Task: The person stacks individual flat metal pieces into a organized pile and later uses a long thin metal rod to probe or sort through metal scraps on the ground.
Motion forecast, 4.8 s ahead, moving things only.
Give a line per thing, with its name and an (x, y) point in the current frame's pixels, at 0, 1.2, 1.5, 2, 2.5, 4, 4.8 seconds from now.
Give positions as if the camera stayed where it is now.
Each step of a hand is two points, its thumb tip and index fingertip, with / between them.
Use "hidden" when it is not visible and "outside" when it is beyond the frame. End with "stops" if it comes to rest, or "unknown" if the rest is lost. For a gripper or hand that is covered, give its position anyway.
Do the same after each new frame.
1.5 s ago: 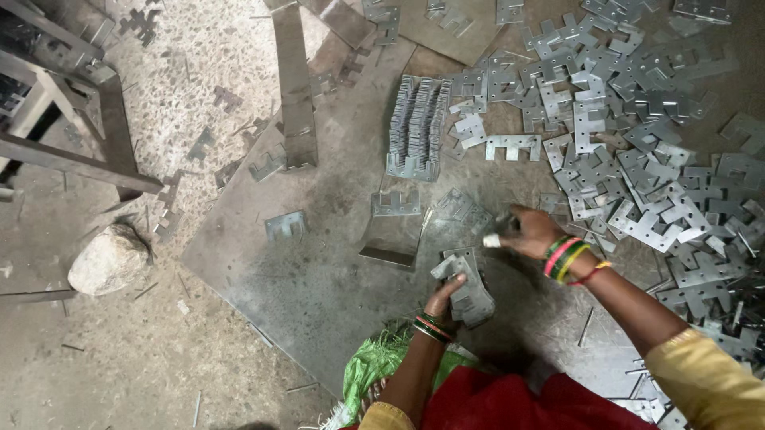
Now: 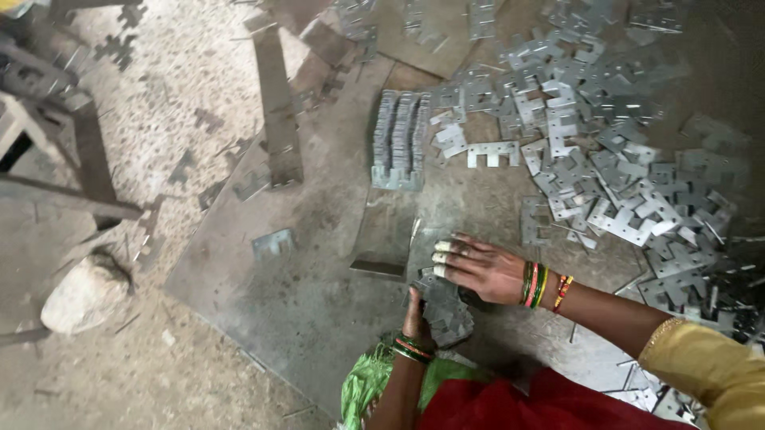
stack of E-shaped metal plates: (443, 311) (496, 292) (498, 293) (496, 299) (478, 292) (479, 291) (478, 280)
left hand: (411, 286)/(443, 282) (479, 269)/(496, 275) (483, 268)/(499, 273) (492, 278)/(500, 280) (466, 271)/(465, 273) (476, 277)/(483, 276) (490, 281)/(490, 274)
right hand: (470, 277)/(446, 267) (575, 228)/(590, 204) (560, 265)/(532, 239) (517, 236)/(508, 214) (570, 222)/(530, 204) (536, 239)/(549, 220) (559, 315)/(542, 276)

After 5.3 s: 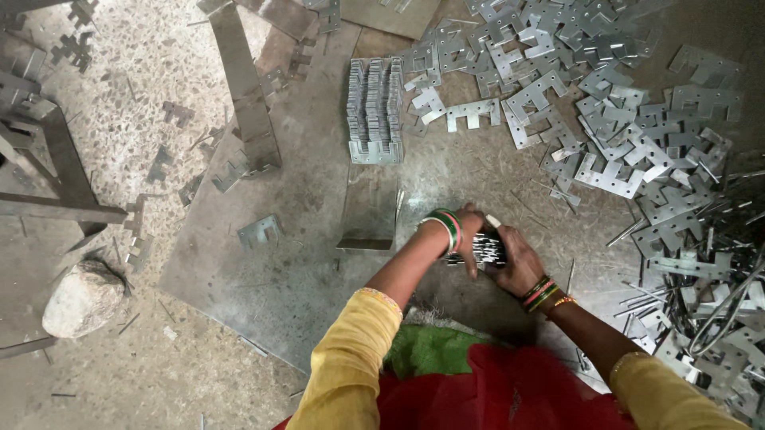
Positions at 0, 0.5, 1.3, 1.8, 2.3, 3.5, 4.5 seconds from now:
stack of E-shaped metal plates: (480, 248) (457, 237) (450, 238) (446, 236) (449, 243) (354, 153) hidden
left hand: (469, 273)/(486, 231) (443, 207)/(442, 192) (412, 198)/(438, 186) (403, 196)/(433, 183) (413, 207)/(433, 200) (307, 124)/(318, 118) (478, 213)/(474, 201)
right hand: (484, 266)/(493, 221) (459, 257)/(478, 209) (456, 260)/(477, 204) (453, 264)/(466, 207) (456, 268)/(475, 212) (354, 171)/(390, 115) (648, 145)/(660, 134)

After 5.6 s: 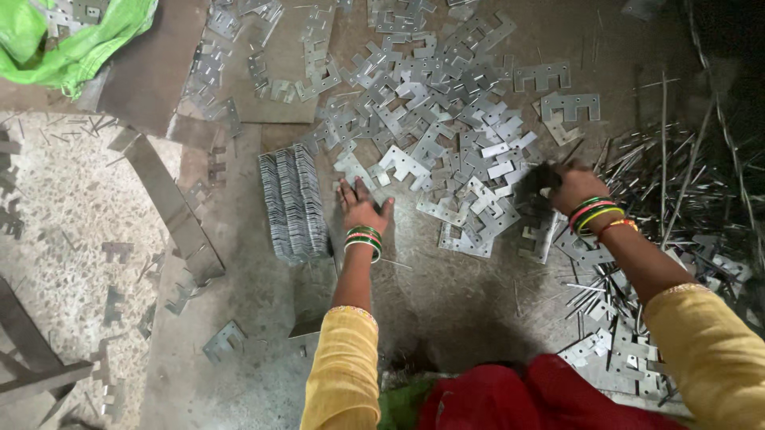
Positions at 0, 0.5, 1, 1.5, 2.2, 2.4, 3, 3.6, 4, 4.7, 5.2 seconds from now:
stack of E-shaped metal plates: hidden hidden hidden hidden hidden hidden (478, 277) (477, 280) (457, 294) (457, 285) (454, 299)
left hand: (392, 201)/(355, 179) (455, 282)/(418, 243) (462, 305)/(437, 267) (457, 309)/(435, 266) (464, 312)/(442, 265) (466, 311)/(443, 265) (454, 247)/(483, 238) (442, 251)/(472, 250) (425, 261)/(464, 264) (420, 267)/(452, 261) (420, 275)/(452, 273)
right hand: (551, 193)/(558, 174) (507, 227)/(489, 209) (482, 198)/(480, 181) (459, 221)/(446, 208) (660, 190)/(627, 172) (622, 170)/(604, 166) (544, 200)/(558, 182) (526, 223)/(529, 199) (540, 209)/(541, 166) (518, 272)/(535, 244) (513, 287)/(507, 264)

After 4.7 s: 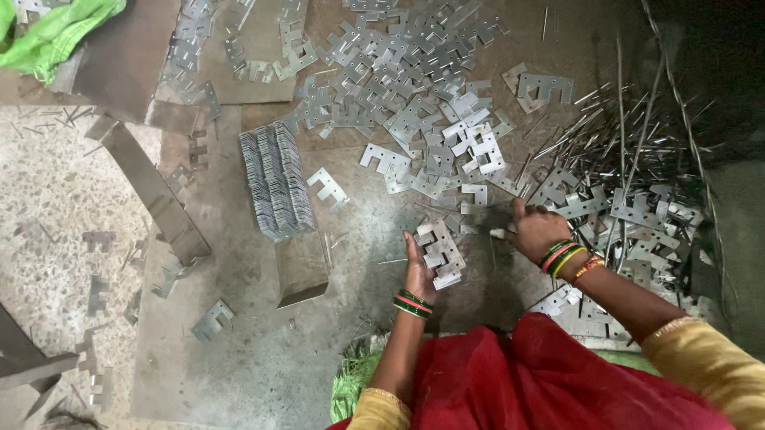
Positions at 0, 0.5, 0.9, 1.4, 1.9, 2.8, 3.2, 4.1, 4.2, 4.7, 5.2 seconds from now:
stack of E-shaped metal plates: (440, 253) (437, 266) (424, 276) (427, 286) (408, 285) (387, 294) (388, 293) (370, 300) (375, 302) (352, 326) (372, 301)
left hand: (404, 236)/(435, 231) (404, 244)/(435, 242) (391, 255)/(422, 252) (391, 256)/(433, 263) (373, 264)/(408, 265) (353, 277)/(388, 270) (359, 276)/(379, 264) (325, 290)/(369, 275) (325, 296)/(371, 278) (306, 325)/(351, 304) (326, 293)/(371, 277)
right hand: (497, 237)/(513, 209) (492, 252)/(487, 230) (494, 210)/(477, 205) (454, 233)/(438, 220) (447, 256)/(420, 240) (408, 239)/(403, 207) (427, 252)/(417, 236) (394, 273)/(396, 252) (380, 282)/(368, 244) (330, 270)/(313, 264) (487, 272)/(463, 276)

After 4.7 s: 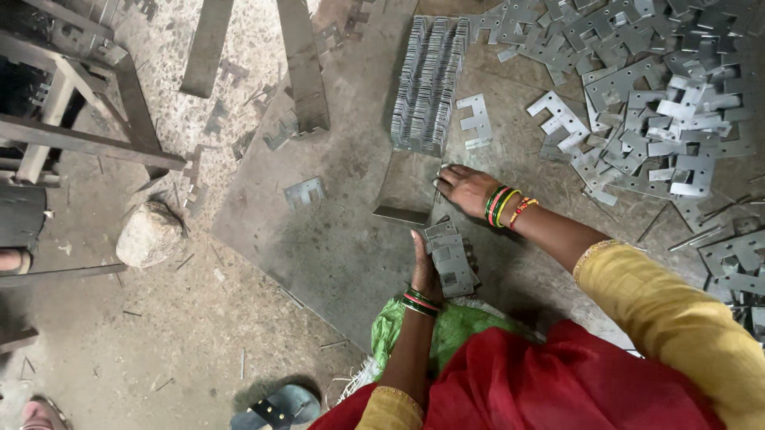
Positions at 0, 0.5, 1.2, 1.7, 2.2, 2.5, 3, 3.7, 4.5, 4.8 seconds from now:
stack of E-shaped metal plates: (451, 258) (482, 246) (465, 238) (476, 226) (547, 219) (562, 209) (568, 205) (562, 193) (562, 191) (547, 201)
shiny E-shaped metal plate: (475, 121) (475, 121) (473, 118) (547, 192) hidden hidden hidden hidden hidden hidden
left hand: (409, 234)/(459, 237) (442, 215)/(493, 223) (430, 209)/(481, 221) (440, 195)/(486, 207) (507, 182)/(557, 193) (525, 168)/(580, 185) (547, 163)/(589, 185) (580, 193)/(578, 186) (582, 189)/(579, 182) (567, 185)/(560, 179)
right hand: (452, 194)/(438, 180) (619, 282)/(584, 271) (480, 124)/(460, 102) (548, 209)/(544, 168) (592, 262)/(579, 244) (668, 223)/(684, 195) (725, 147)/(746, 136) outside outside/(759, 54) (702, 145)/(702, 117)

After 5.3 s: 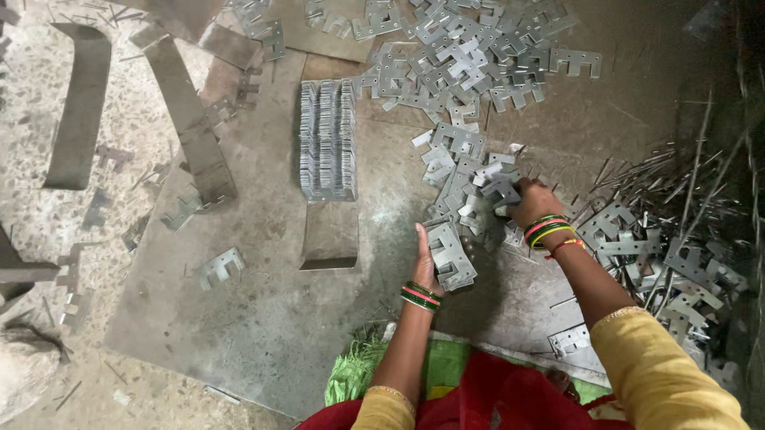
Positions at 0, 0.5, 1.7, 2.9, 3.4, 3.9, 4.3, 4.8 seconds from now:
stack of E-shaped metal plates: (449, 253) (436, 259) (428, 258) (432, 261) (438, 262) (436, 261) (444, 257) (451, 265)
left hand: (414, 224)/(450, 228) (397, 230)/(440, 234) (398, 235)/(423, 238) (424, 237)/(433, 237) (432, 241)/(441, 239) (434, 251)/(437, 241) (445, 244)/(445, 236) (437, 238)/(450, 240)
right hand: (507, 209)/(517, 186) (489, 218)/(460, 200) (469, 229)/(466, 202) (510, 207)/(508, 191) (490, 188)/(511, 176) (522, 186)/(524, 173) (507, 238)/(493, 221) (562, 206)/(562, 188)

